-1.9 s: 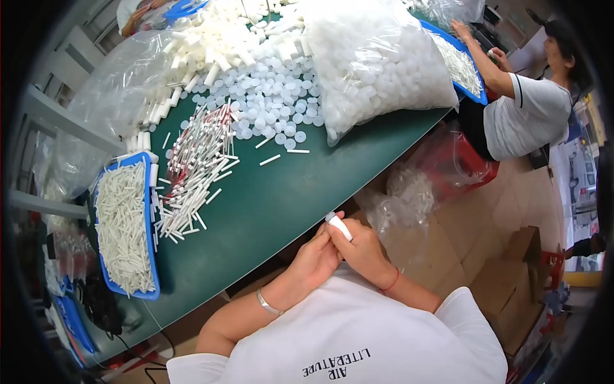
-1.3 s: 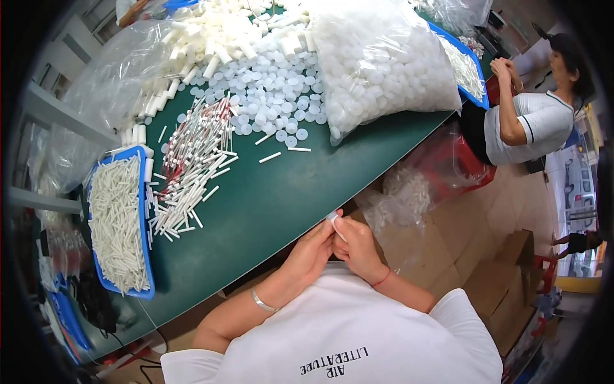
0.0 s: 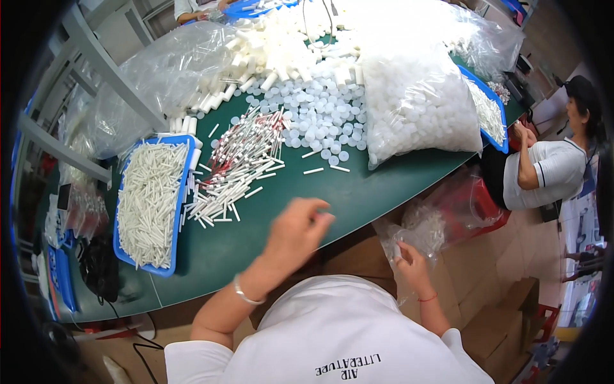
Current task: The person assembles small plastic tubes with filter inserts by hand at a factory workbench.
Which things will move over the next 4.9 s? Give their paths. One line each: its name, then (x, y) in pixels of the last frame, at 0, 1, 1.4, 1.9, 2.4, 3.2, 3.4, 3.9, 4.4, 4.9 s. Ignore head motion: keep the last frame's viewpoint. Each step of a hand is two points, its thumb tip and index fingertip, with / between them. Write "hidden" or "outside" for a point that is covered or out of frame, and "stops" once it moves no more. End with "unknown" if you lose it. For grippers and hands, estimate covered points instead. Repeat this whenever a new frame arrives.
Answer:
white tube with translucent cap: hidden (419, 256) (413, 258) (361, 241) (345, 237) (337, 227) (334, 225) (333, 220) (331, 232) (327, 232)
left hand: (327, 219)/(323, 208) (254, 185)/(254, 182) (253, 184)/(253, 180) (359, 252)/(364, 234) (338, 236)/(350, 230) (330, 246)/(331, 201) (327, 243)/(328, 198) (324, 237)/(326, 191) (323, 244)/(332, 219) (323, 243)/(330, 223)
right hand: (395, 259)/(398, 244) (423, 258)/(412, 247) (429, 255)/(406, 255) (383, 238)/(362, 237) (345, 262)/(353, 214) (336, 259)/(340, 206) (334, 256)/(336, 203) (332, 253)/(337, 198) (339, 251)/(337, 210) (336, 245)/(334, 228)

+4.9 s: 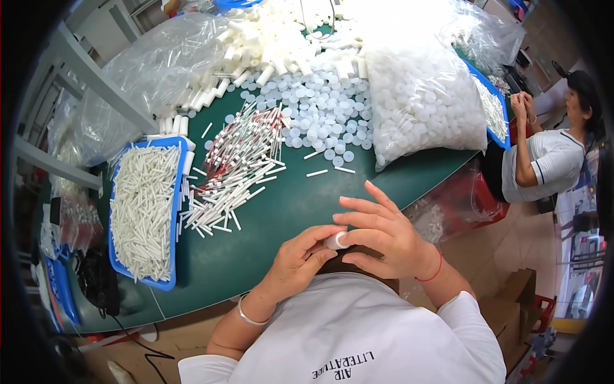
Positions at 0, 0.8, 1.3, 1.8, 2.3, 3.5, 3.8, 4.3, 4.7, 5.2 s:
white tube with translucent cap: (336, 241) (345, 240) (364, 222) hidden hidden hidden hidden hidden hidden hidden
thin white sleeve stick: hidden hidden hidden hidden hidden (245, 183) (250, 185) (262, 196) (285, 215) (321, 218)
metal rod with red wire: hidden hidden hidden hidden hidden hidden hidden (272, 189) (295, 211) (325, 217)
left hand: (331, 252)/(338, 231) (332, 249)/(338, 225) (352, 251)/(350, 221) (260, 204)/(261, 189) (266, 187)/(264, 185) (250, 185)/(252, 175) (254, 187)/(256, 179) (268, 196)/(270, 188) (286, 215)/(285, 206) (316, 224)/(314, 217)
right hand: (346, 255)/(345, 240) (350, 245)/(346, 227) (378, 212)/(372, 198) (407, 251)/(410, 246) (395, 224)/(394, 219) (256, 133)/(255, 127) (281, 138)/(272, 135) (282, 187)/(276, 184) (297, 216)/(287, 201) (325, 221)/(312, 205)

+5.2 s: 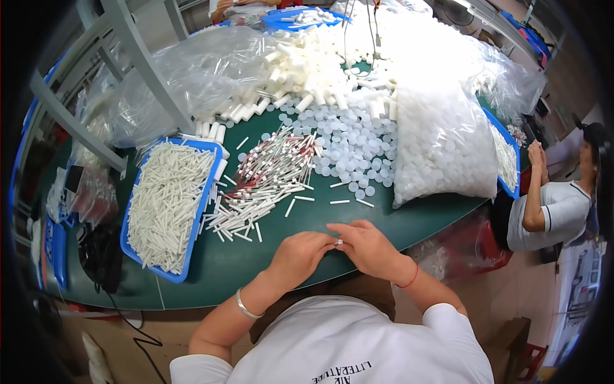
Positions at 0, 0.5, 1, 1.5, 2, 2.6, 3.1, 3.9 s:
thin white sleeve stick: (337, 243) (409, 214) (383, 202) (366, 213) (369, 210) (358, 214) hidden hidden
metal rod with red wire: (341, 242) (395, 215) (365, 200) (349, 210) (351, 209) (342, 213) (320, 197) hidden
round translucent cap: hidden hidden (341, 197) (326, 199) (328, 205) (330, 214) (312, 197) (320, 171)
left hand: (331, 247)/(331, 241) (366, 195)/(371, 185) (342, 198)/(342, 185) (323, 202)/(325, 190) (324, 208)/(327, 197) (327, 214)/(329, 207) (308, 197)/(311, 191) (246, 72)/(231, 71)
right hand: (339, 246)/(331, 229) (394, 217)/(395, 212) (368, 204)/(367, 197) (351, 215)/(349, 205) (352, 213)/(352, 205) (340, 214)/(338, 209) (322, 195)/(323, 191) (327, 171)/(326, 173)

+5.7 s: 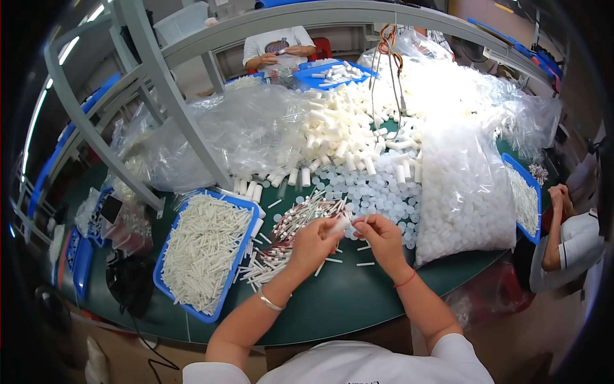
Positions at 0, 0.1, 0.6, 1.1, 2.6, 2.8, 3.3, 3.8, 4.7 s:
round translucent cap: (350, 231) (345, 231) (344, 266) hidden hidden hidden hidden (400, 330) (390, 317)
clear tube with white filter: (339, 227) (333, 239) (331, 269) (335, 285) hidden (346, 300) (353, 306) (406, 338) (394, 325)
left hand: (340, 226)/(335, 216) (337, 246)/(330, 239) (326, 264)/(333, 265) (334, 284)/(324, 265) (344, 288)/(349, 296) (340, 286)/(343, 304) (343, 288)/(359, 310) (389, 333)/(402, 329) (381, 321)/(394, 319)
right hand: (357, 224)/(354, 224) (348, 238)/(346, 232) (347, 269)/(346, 263) (352, 287)/(339, 271) (347, 301)/(343, 288) (344, 302)/(330, 284) (364, 314)/(356, 280) (399, 341)/(400, 337) (391, 323)/(386, 326)

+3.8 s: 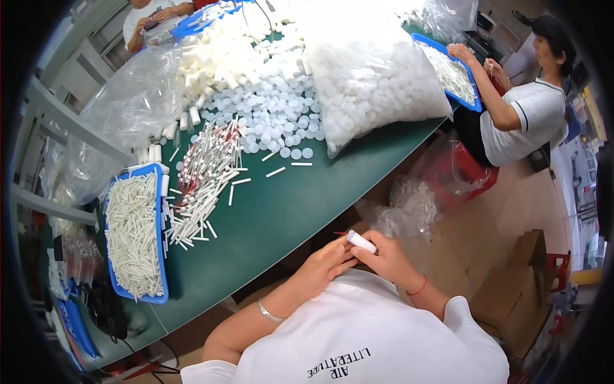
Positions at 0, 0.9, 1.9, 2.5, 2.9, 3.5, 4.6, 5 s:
round translucent cap: (351, 235) (335, 225) hidden hidden hidden hidden hidden hidden
clear tube with white filter: (363, 242) (344, 232) (363, 257) hidden hidden hidden hidden hidden
metal rod with red wire: hidden hidden hidden hidden hidden hidden (241, 179) (248, 167)
left hand: (338, 242)/(355, 234) (327, 232)/(342, 226) (356, 243)/(365, 250) (229, 190)/(226, 188) (229, 187)/(227, 179) (234, 195)/(233, 189) (244, 185)/(249, 182) (245, 187)/(250, 182)
right hand: (355, 248)/(356, 243) (337, 230)/(336, 236) (364, 271)/(365, 237) (393, 250)/(400, 235) (318, 198)/(313, 188) (229, 159)/(231, 157) (243, 180)/(241, 177) (251, 158)/(250, 158)

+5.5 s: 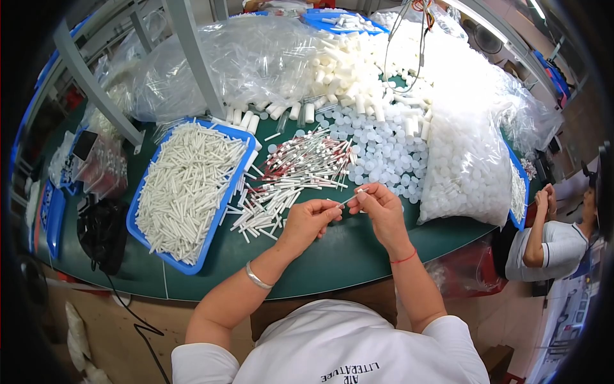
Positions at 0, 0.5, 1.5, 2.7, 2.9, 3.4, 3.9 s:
thin white sleeve stick: (337, 206) (339, 207) (375, 196) hidden hidden (394, 185) hidden
metal rod with red wire: (352, 198) (344, 205) (361, 190) (360, 184) (360, 183) (372, 195) hidden
round translucent cap: hidden hidden (342, 183) (366, 194) (368, 188) (377, 192) (367, 199)
left hand: (337, 208)/(340, 207) (338, 211)/(337, 209) (341, 188)/(341, 175) (363, 198)/(365, 188) (335, 147)/(333, 139) (297, 121)/(290, 119) (341, 107)/(342, 106)
right hand: (361, 194)/(356, 192) (345, 208)/(343, 206) (366, 194)/(366, 188) (368, 196)/(364, 198) (375, 189)/(371, 191) (381, 188)/(377, 191) (372, 190)/(368, 192)

